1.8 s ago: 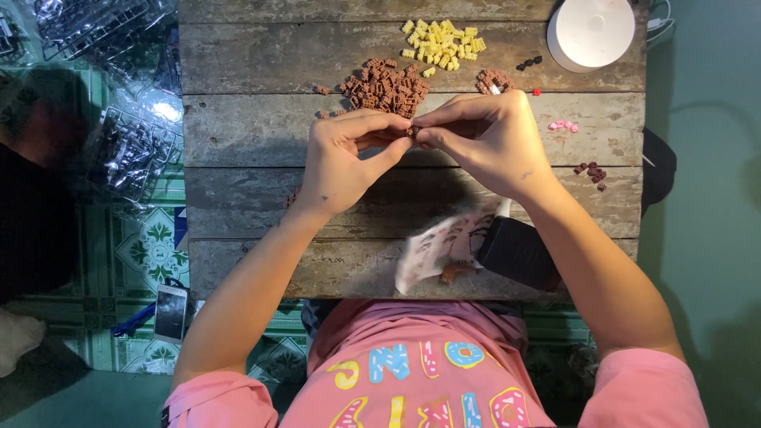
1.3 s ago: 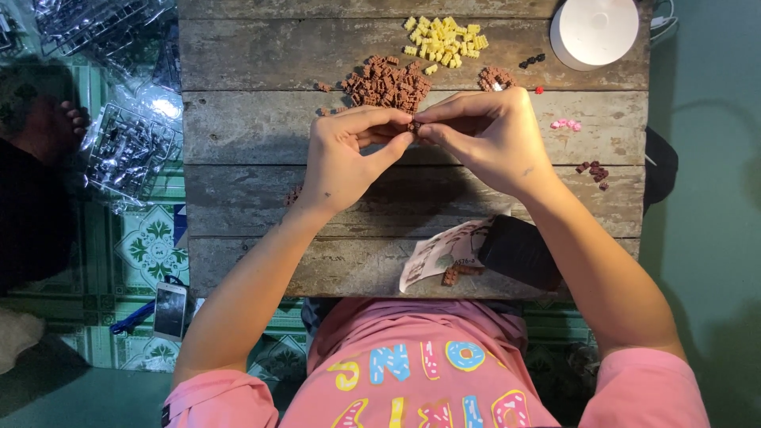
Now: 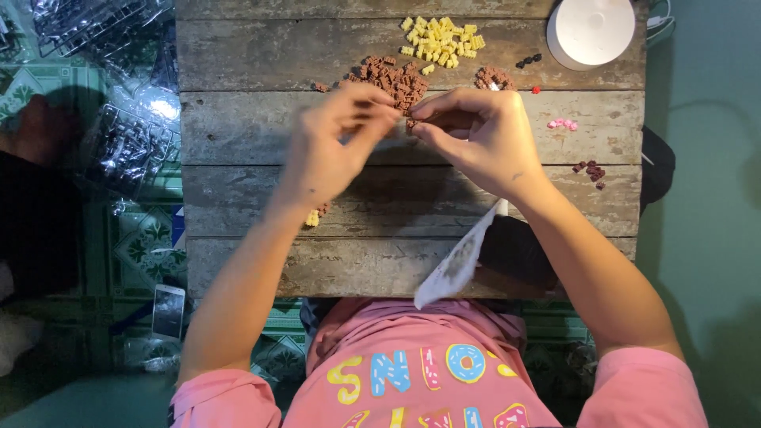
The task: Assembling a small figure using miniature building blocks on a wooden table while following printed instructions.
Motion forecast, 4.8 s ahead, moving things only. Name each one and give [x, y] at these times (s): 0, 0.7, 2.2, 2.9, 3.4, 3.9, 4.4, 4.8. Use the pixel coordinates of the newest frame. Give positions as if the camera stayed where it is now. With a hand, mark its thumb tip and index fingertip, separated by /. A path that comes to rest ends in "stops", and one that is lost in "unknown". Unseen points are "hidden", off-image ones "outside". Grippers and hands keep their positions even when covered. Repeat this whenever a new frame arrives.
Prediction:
tiny brown brick: [410, 124] [414, 120] [416, 133] stops
left hand: [386, 114]/[389, 98] [324, 119]/[329, 108] [405, 143]/[411, 122] [403, 144]/[409, 124] stops
right hand: [419, 133]/[418, 120] [421, 133]/[415, 117] [419, 138]/[418, 125] [413, 145]/[417, 138] [417, 138]/[418, 130] stops

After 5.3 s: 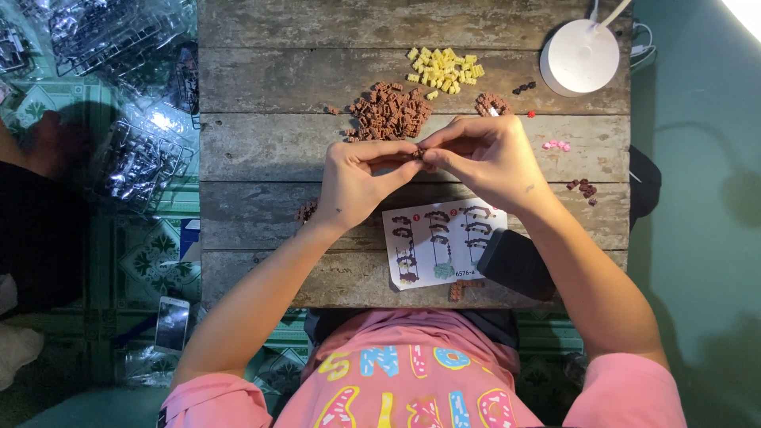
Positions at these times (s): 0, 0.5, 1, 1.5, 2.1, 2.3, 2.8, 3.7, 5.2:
partly built brown block assembly: [463, 289] [463, 289] [463, 289] [463, 289] [463, 289] [463, 289] [448, 279] [421, 260] [422, 264]
left hand: [419, 167]/[416, 143] [421, 166]/[420, 142] [421, 166]/[419, 144] [418, 168]/[418, 146] [417, 168]/[418, 146] [421, 172]/[425, 134] [449, 310]/[452, 291] [413, 272]/[417, 263] [413, 273]/[417, 264]
right hand: [426, 159]/[429, 151] [427, 157]/[429, 148] [429, 156]/[431, 147] [427, 159]/[429, 150] [428, 158]/[427, 147] [437, 158]/[440, 141] [482, 249]/[480, 246] [461, 265]/[454, 262] [442, 272]/[432, 266]

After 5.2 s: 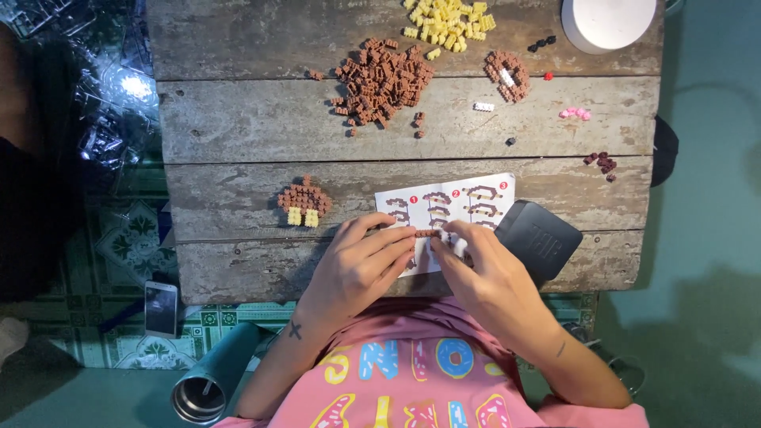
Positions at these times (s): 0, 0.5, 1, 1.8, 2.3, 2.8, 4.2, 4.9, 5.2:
small white brick: [484, 107] [481, 110] [424, 242] hidden hidden [424, 242] hidden hidden hidden
left hand: [414, 248]/[417, 238] [415, 248]/[419, 239] [416, 249]/[417, 241] [417, 249]/[417, 239] [415, 249]/[417, 239] [417, 249]/[417, 239] [420, 261]/[422, 239] stops
right hand: [446, 248]/[434, 241] [492, 113]/[485, 111] [433, 253]/[432, 257] [428, 249]/[425, 248] [435, 248]/[426, 242] [435, 258]/[431, 247] [466, 46]/[470, 42] [453, 46]/[452, 37] [443, 40]/[446, 29]

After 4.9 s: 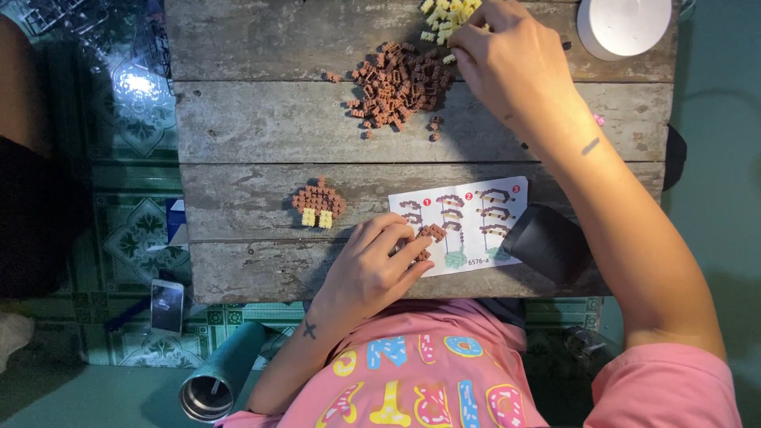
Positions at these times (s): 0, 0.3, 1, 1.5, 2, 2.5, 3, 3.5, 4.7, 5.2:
tiny yellow brick: hidden hidden hidden [477, 51] [469, 113] [468, 124] stops
tiny yellow brick: hidden hidden hidden hidden hidden hidden [461, 253] [455, 250] [429, 246] hidden
left hand: [429, 261]/[430, 239] [429, 261]/[430, 239] [428, 262]/[429, 239] [429, 260]/[430, 238] [429, 264]/[429, 240] [423, 257]/[430, 235] [427, 249]/[427, 243] [423, 246]/[428, 239] stops
right hand: [463, 46]/[462, 37] [454, 40]/[456, 29] [446, 40]/[457, 33] [489, 50]/[487, 42] [476, 108]/[477, 104] [504, 225]/[494, 213] [473, 268]/[466, 257] [465, 265]/[459, 260] [433, 253]/[434, 255] [436, 255]/[433, 250]

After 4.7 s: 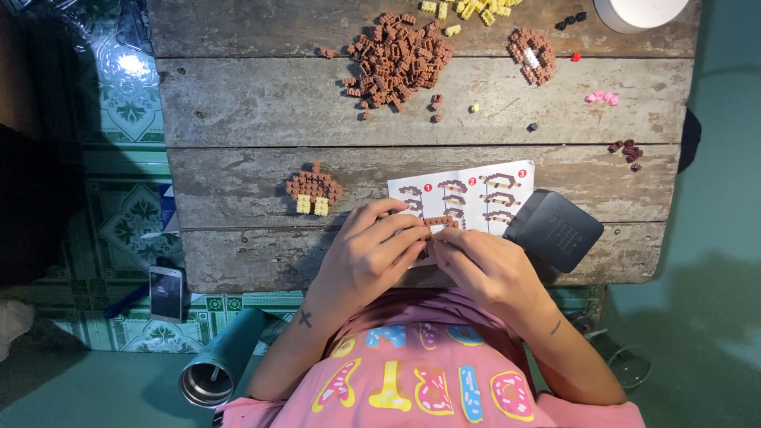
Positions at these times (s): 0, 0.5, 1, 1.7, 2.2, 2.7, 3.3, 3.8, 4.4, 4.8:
tiny yellow brick: [474, 108] [474, 108] [474, 108] [474, 108] [474, 108] [476, 105] hidden hidden [437, 226] hidden
right hand: [437, 245]/[438, 246] [440, 247]/[436, 242] [440, 244]/[438, 238] [443, 242]/[439, 234] [439, 250]/[437, 244] [476, 115]/[465, 108] [472, 239]/[464, 228] [457, 236]/[454, 233] [447, 229]/[444, 231] [446, 230]/[441, 228]

